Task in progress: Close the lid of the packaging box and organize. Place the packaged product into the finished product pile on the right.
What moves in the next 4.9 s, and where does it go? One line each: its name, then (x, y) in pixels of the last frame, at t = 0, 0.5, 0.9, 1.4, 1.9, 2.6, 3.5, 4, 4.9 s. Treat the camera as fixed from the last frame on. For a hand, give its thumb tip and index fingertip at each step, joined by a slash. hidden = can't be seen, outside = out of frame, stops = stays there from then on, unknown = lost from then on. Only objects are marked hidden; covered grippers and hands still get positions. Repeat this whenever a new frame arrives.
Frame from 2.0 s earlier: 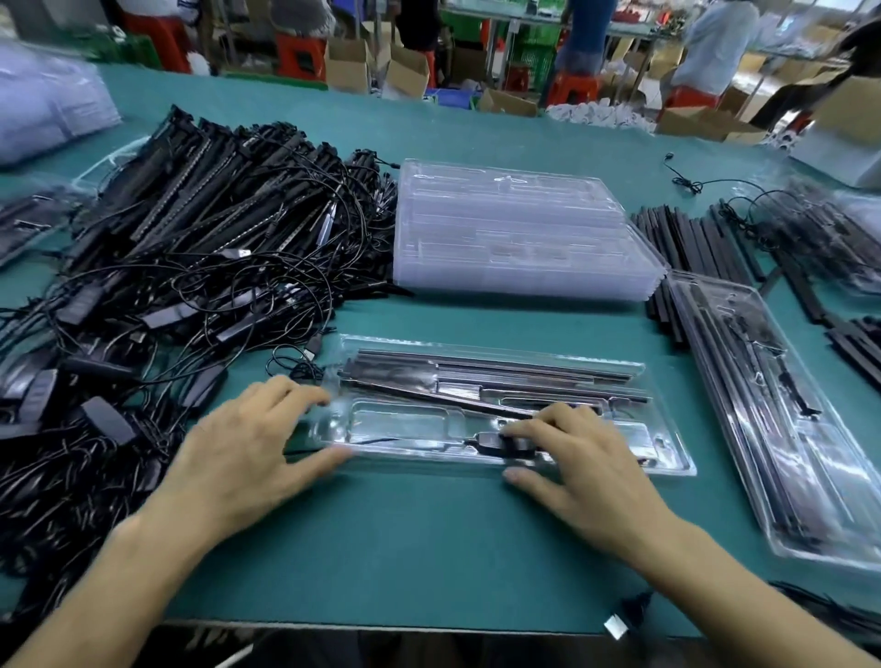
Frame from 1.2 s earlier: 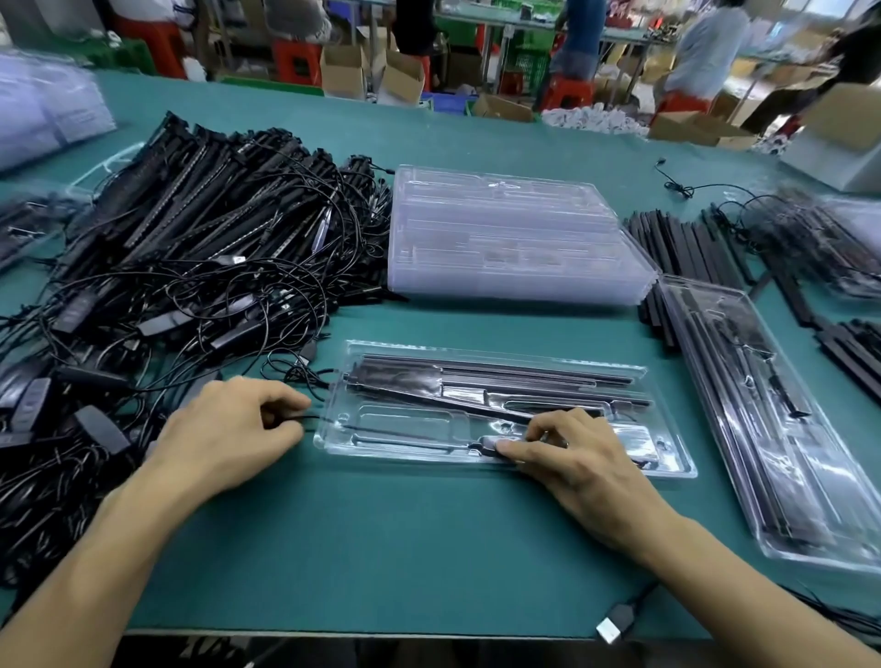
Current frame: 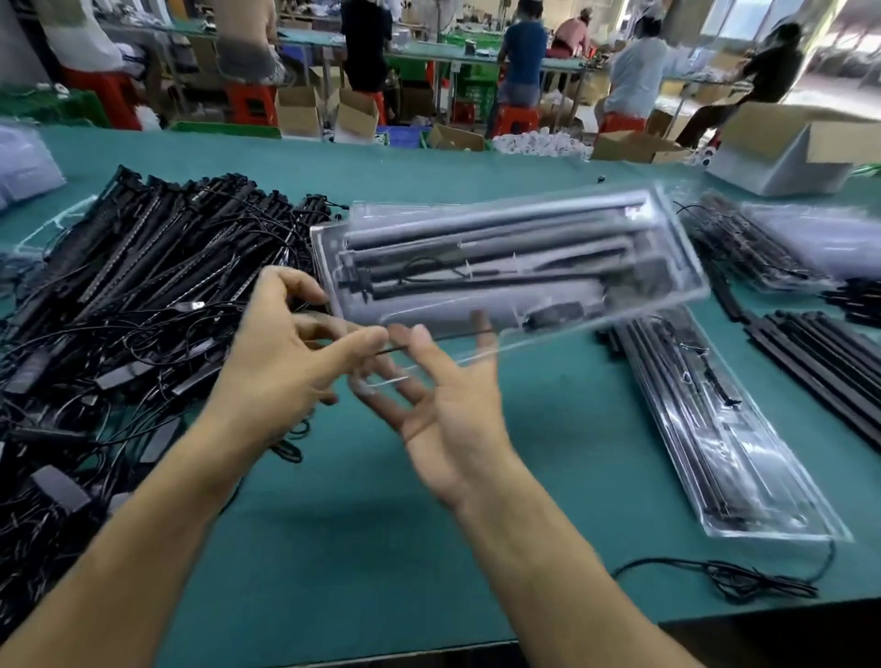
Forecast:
clear clamshell package filled with black lamp parts and USB cable: (507, 273) (700, 239) (766, 324) (658, 356) stops
left hand: (393, 334)/(326, 295) (476, 456)/(474, 420) (447, 444)/(432, 403) (440, 437)/(424, 414) (423, 429)/(415, 417) (352, 323)/(341, 314) (360, 295)/(354, 292) (349, 296)/(354, 293) (373, 287)/(360, 291)
right hand: (403, 335)/(459, 303) (687, 299)/(676, 294) (829, 373)/(811, 374) (781, 428)/(821, 413) (582, 468)/(563, 457) (410, 305)/(404, 298) (353, 288)/(363, 301) (359, 278)/(378, 284) (376, 275)/(391, 276)

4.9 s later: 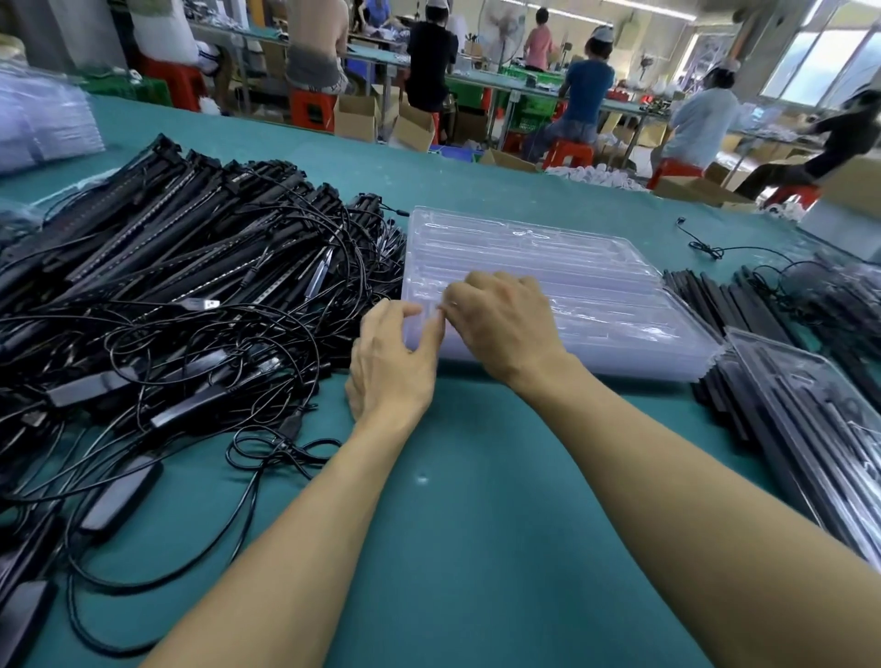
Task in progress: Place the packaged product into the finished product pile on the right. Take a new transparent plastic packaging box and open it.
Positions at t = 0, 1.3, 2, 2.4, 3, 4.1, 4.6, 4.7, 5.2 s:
empty transparent hinged clamshell box: (551, 287) (506, 462) (497, 454) (502, 453) (500, 451) (535, 463) (537, 461) stops
long black strip: hidden hidden hidden hidden (818, 484) (537, 504) (538, 502) (537, 502) (555, 465)
left hand: (438, 310)/(419, 312) (340, 359)/(329, 332) (335, 367)/(313, 336) (334, 371)/(315, 342) (337, 362)/(322, 342) (368, 392)/(357, 346) (369, 394)/(361, 355) stops
right hand: (444, 294)/(460, 298) (660, 378)/(639, 391) (730, 418)/(709, 406) (734, 423)/(722, 398) (789, 497)/(765, 508) (514, 507)/(504, 470) (529, 497)/(517, 492) (523, 487)/(514, 488) (546, 465)/(540, 462)

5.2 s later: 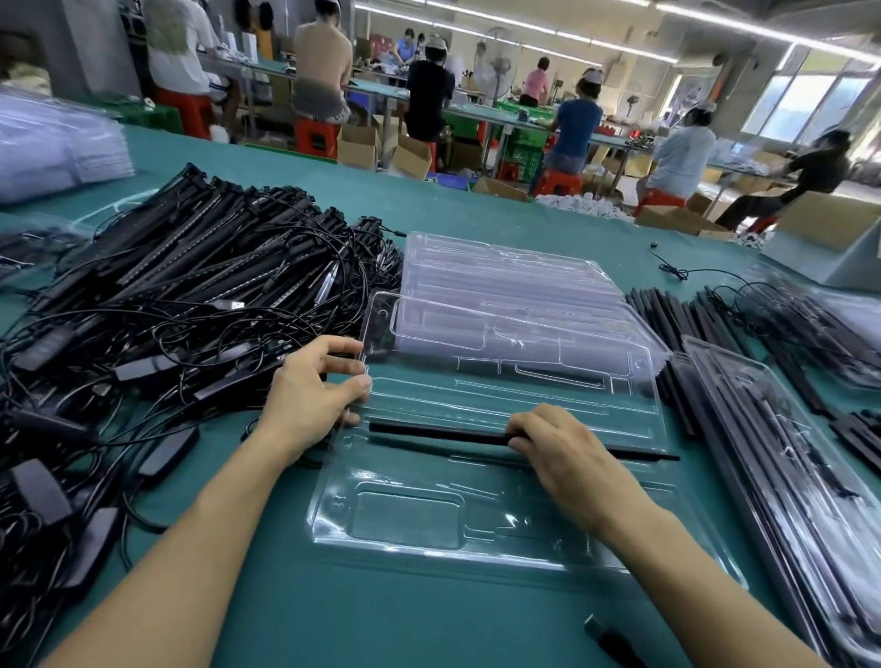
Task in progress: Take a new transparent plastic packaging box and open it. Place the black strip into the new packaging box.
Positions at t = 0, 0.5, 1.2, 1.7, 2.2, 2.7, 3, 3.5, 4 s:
left hand: (367, 380)/(363, 349) (393, 422)/(385, 352) (395, 413)/(380, 349) (395, 408)/(378, 340) (346, 331)/(335, 325) (293, 373)/(244, 362) (290, 312)/(272, 320) (299, 301)/(277, 318) (260, 291)/(220, 273)
right hand: (511, 437)/(507, 436) (517, 437)/(490, 427) (605, 457)/(615, 449) (610, 460)/(631, 451) (551, 469)/(555, 430) (549, 470)/(554, 433) (550, 469)/(554, 434) (549, 470)/(551, 432) (553, 490)/(556, 451)

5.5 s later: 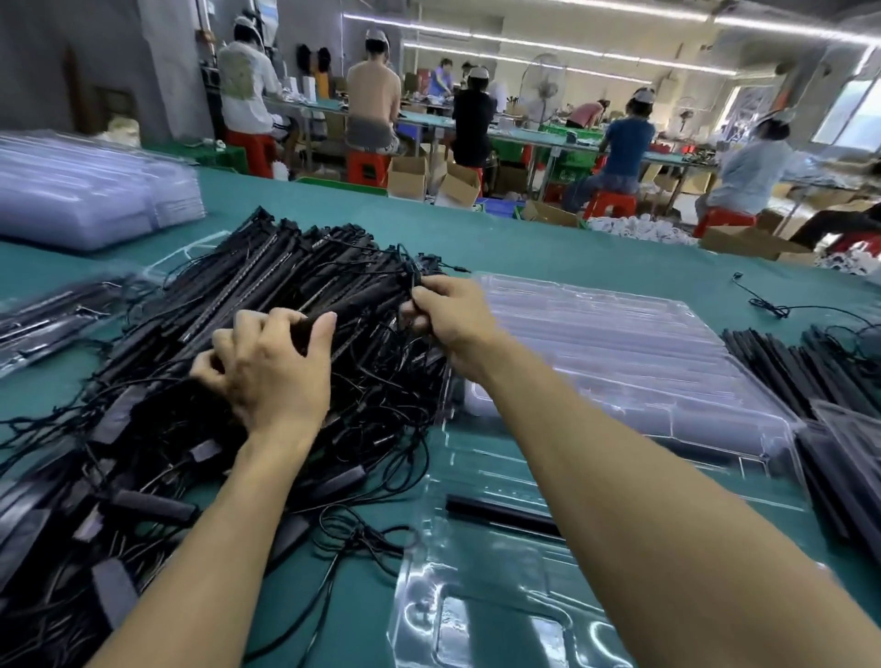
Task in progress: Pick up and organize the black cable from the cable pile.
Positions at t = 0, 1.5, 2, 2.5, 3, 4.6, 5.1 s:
black three-bar LED lamp with cable: (351, 303) (353, 333) (547, 285) (731, 205) (783, 287) (514, 318) (509, 325)
left hand: (324, 315)/(300, 325) (397, 342)/(387, 316) (317, 330)/(308, 356) (467, 362)/(476, 361) (430, 388)/(420, 385) (367, 299)/(363, 332) unknown
right hand: (421, 302)/(409, 297) (443, 345)/(422, 312) (631, 298)/(627, 288) (746, 309)/(728, 308) (775, 337)/(788, 332) (591, 351)/(586, 323) (346, 413)/(335, 363)

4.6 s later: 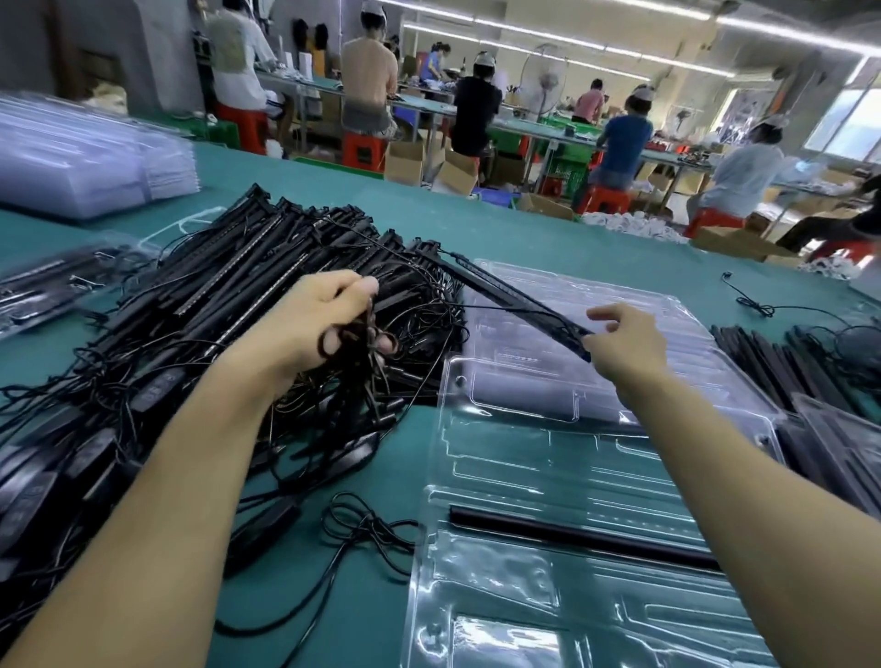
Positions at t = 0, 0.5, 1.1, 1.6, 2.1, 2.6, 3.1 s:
black three-bar LED lamp with cable: (516, 303) (512, 310) (471, 307) (462, 294) (470, 259) (509, 183) (456, 226)
right hand: (588, 339)/(584, 312) (348, 390)/(338, 341) (388, 515)/(383, 500) (505, 341)/(519, 334) (512, 298)/(506, 296) (462, 267)/(470, 247) (414, 318)/(427, 319)

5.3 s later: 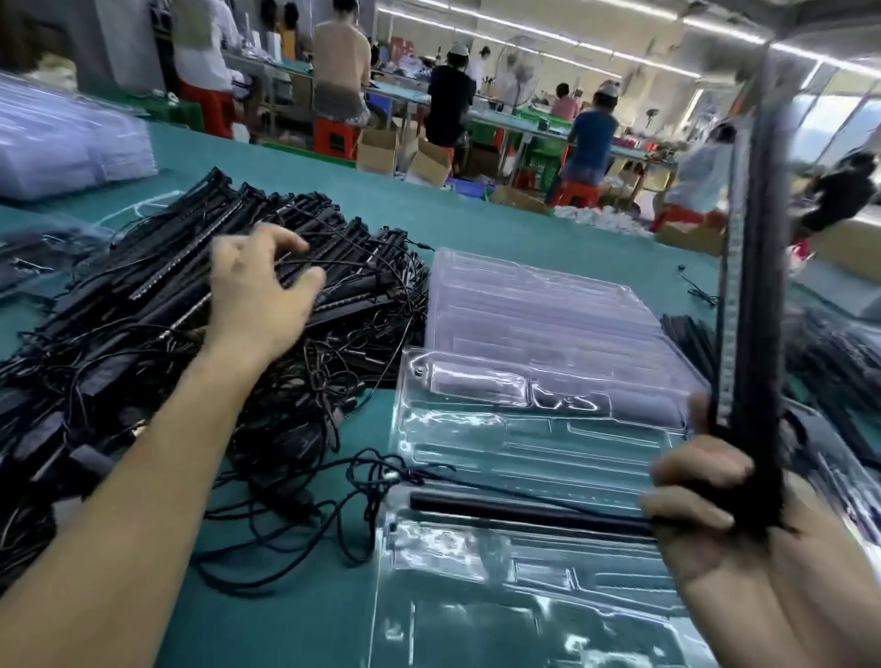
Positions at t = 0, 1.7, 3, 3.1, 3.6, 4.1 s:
black three-bar LED lamp with cable: hidden hidden (490, 495) (497, 485) (547, 384) (534, 354)

